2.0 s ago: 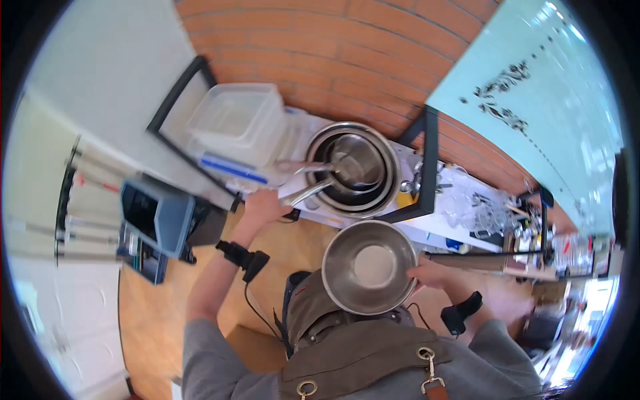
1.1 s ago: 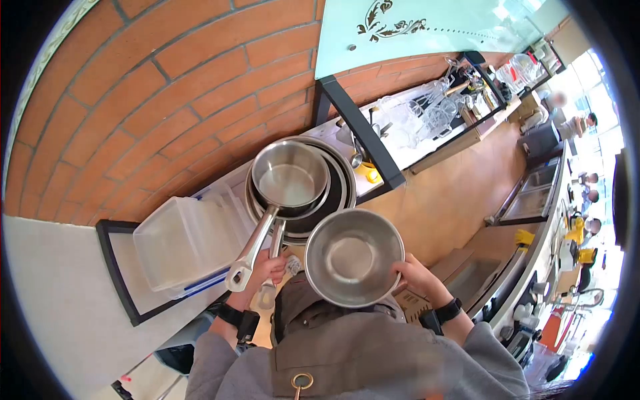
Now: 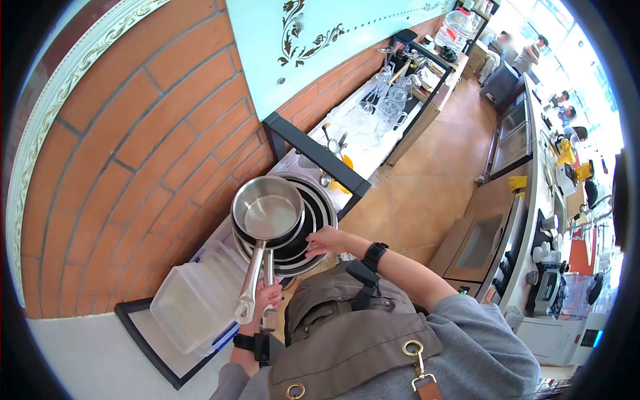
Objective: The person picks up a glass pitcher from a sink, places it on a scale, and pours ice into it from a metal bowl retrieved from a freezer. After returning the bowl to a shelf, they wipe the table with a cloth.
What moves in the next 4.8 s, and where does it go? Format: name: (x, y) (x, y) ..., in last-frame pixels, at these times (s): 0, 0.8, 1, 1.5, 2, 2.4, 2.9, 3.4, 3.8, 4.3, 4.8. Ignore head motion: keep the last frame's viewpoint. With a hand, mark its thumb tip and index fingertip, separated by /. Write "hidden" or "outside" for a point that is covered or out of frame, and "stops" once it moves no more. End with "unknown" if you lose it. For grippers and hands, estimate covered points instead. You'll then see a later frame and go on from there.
nested long-handled steel saucepans: (268, 212) (287, 222) (291, 224) hidden hidden hidden hidden hidden hidden hidden hidden
left hand: (280, 287)/(276, 286) (287, 287)/(286, 286) (328, 273)/(324, 270) (425, 242)/(422, 236) (447, 155)/(447, 156) (500, 128)/(499, 131) (488, 92)/(490, 94) (513, 85)/(513, 86) (535, 97)/(536, 97) stops
right hand: (310, 239)/(311, 246) (419, 269)/(407, 271) (460, 262)/(449, 263) (499, 226)/(493, 225) (491, 165)/(487, 167) (509, 135)/(508, 131) (527, 105)/(525, 102) (535, 103)/(533, 102) (548, 110)/(548, 113) stops

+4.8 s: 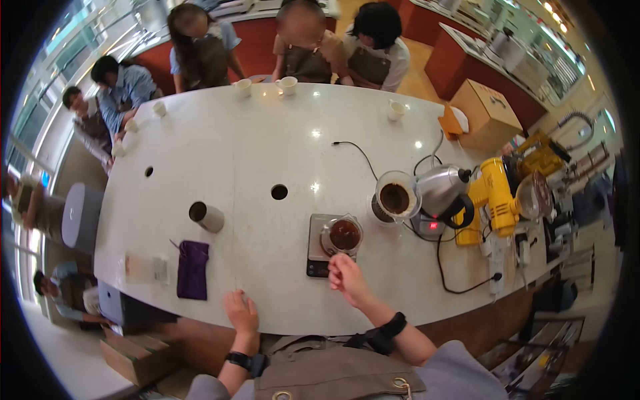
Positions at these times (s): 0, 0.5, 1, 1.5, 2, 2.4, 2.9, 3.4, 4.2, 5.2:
glass pitcher of iced coffee: (342, 236) (332, 258) (326, 278) (324, 286) (309, 288) (306, 281) (306, 286) (332, 300) (369, 305) (340, 290)
purple cloth: (193, 270) (193, 270) (193, 270) (193, 270) (193, 270) (193, 270) (193, 270) (240, 257) (335, 240) (339, 314)
left hand: (249, 301)/(244, 295) (248, 301)/(245, 295) (248, 300)/(246, 295) (248, 298)/(245, 293) (247, 297)/(245, 292) (247, 297)/(245, 292) (236, 294)/(232, 287) (241, 258)/(241, 248) (364, 257)/(365, 235) (313, 284)/(338, 283)
right hand: (339, 257)/(333, 265) (347, 276)/(349, 291) (342, 297)/(347, 312) (343, 302)/(350, 317) (326, 303)/(336, 316) (326, 298)/(336, 310) (324, 299)/(338, 311) (354, 312)/(361, 327) (392, 322)/(392, 336) (362, 309)/(365, 323)

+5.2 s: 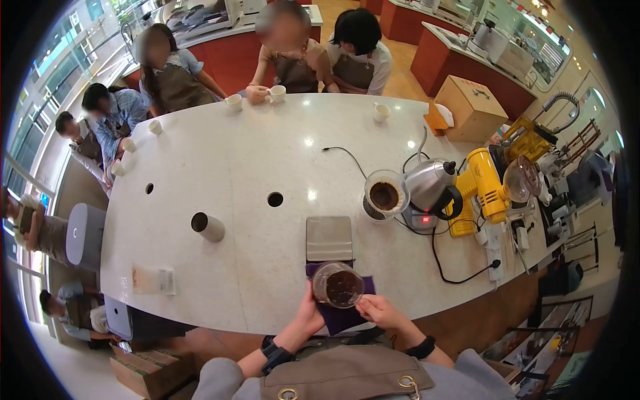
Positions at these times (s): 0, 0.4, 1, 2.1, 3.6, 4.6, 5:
glass pitcher of iced coffee: (338, 286) (281, 296) (246, 317) (280, 273) (272, 281) (273, 285) (271, 279)
purple cloth: (340, 310) (262, 287) (258, 285) (213, 283) stops
left hand: (312, 282)/(336, 280) (250, 298)/(257, 281) (239, 292)/(255, 292) (220, 292)/(211, 276) stops
right hand: (360, 301)/(364, 314) (303, 306)/(317, 317) (271, 314)/(290, 318) (303, 283)/(316, 296) (293, 287)/(307, 299) (294, 295)/(306, 307) (289, 291)/(302, 303)

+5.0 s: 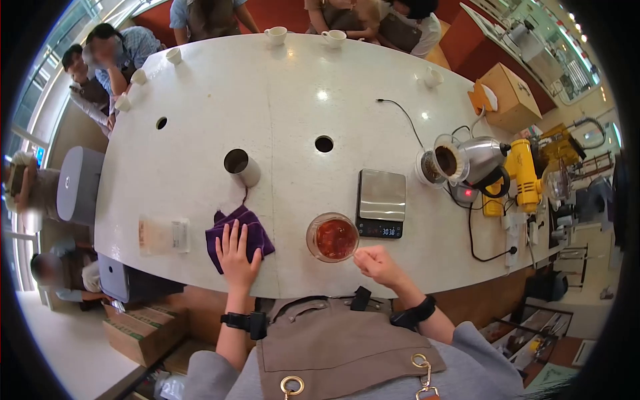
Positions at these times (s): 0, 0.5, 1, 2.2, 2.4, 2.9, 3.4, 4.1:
glass pitcher of iced coffee: (333, 238) (333, 234) (336, 227) (333, 221) (333, 227) (335, 223) (331, 224) (331, 227)
right hand: (356, 253)/(368, 268) (357, 246)/(367, 262) (360, 243)/(369, 260) (355, 238)/(364, 255) (355, 239)/(365, 256) (356, 237)/(364, 253) (352, 240)/(363, 255) (351, 237)/(362, 252)

